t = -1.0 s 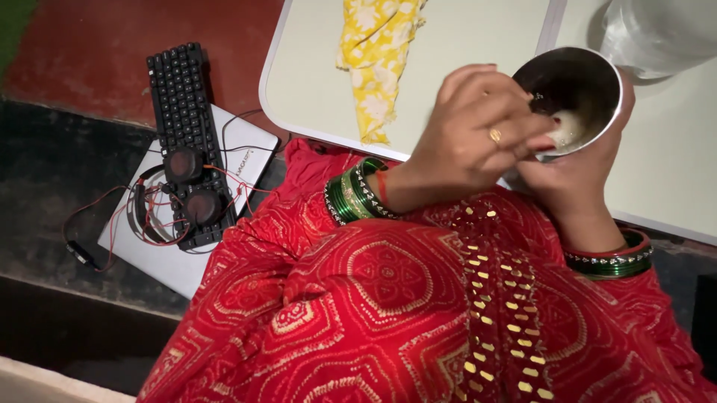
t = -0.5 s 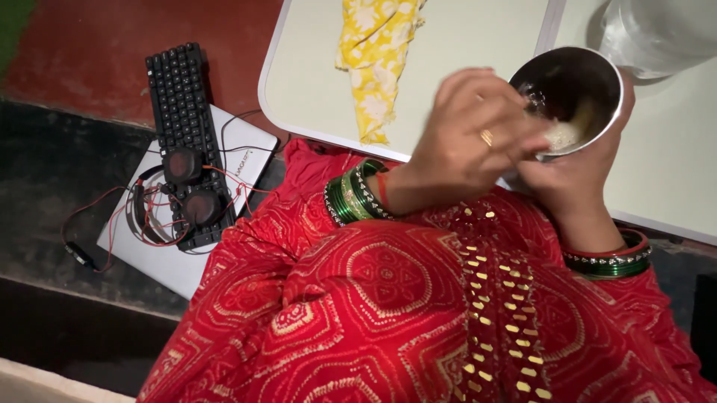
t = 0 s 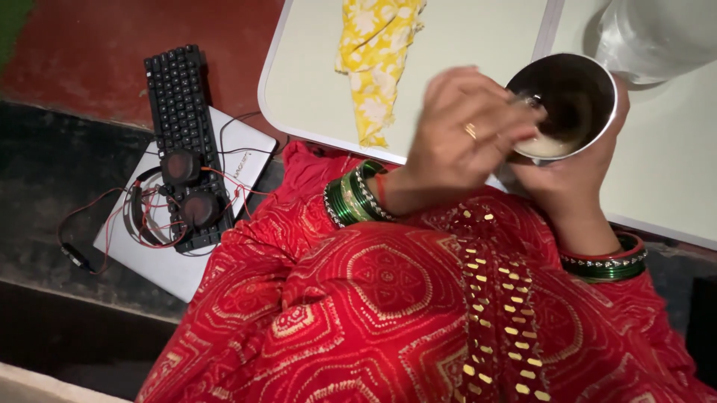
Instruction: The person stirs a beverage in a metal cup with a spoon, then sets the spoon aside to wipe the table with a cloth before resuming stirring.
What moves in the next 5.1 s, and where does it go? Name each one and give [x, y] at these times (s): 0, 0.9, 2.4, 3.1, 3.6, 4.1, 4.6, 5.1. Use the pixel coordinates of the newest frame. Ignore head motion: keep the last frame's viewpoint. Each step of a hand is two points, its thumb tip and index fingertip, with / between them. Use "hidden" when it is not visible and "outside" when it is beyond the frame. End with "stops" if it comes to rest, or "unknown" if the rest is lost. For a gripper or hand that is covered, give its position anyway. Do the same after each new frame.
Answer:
small metal spoon: [536, 104] [545, 117] [536, 116] [546, 113] [556, 124] [543, 109] [548, 119] [551, 112]

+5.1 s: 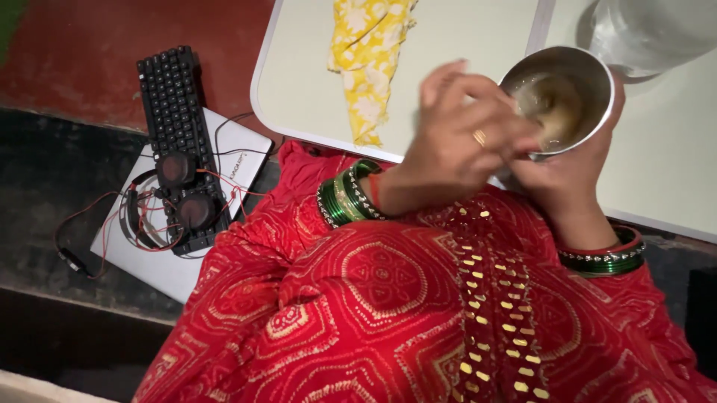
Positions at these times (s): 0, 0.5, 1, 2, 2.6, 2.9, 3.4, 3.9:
stainless steel cup: [556, 103] [554, 105] [554, 108] [555, 106] [553, 107] [548, 109] [544, 116] [544, 115]
small metal spoon: [542, 107] [546, 124] [539, 111] [548, 124] [531, 111] [547, 113] [541, 121] [536, 113]
left hand: [527, 138]/[534, 120] [521, 141]/[544, 126] [529, 142]/[531, 122] [521, 134]/[530, 118] [519, 127]/[527, 114] [528, 140]/[537, 131] [521, 134]/[529, 122] [515, 129]/[530, 120]
right hand: [504, 140]/[595, 72] [504, 141]/[594, 80] [500, 141]/[589, 76] [505, 141]/[586, 80] [506, 148]/[588, 79] [508, 149]/[590, 79] [495, 150]/[578, 81] [495, 153]/[575, 83]

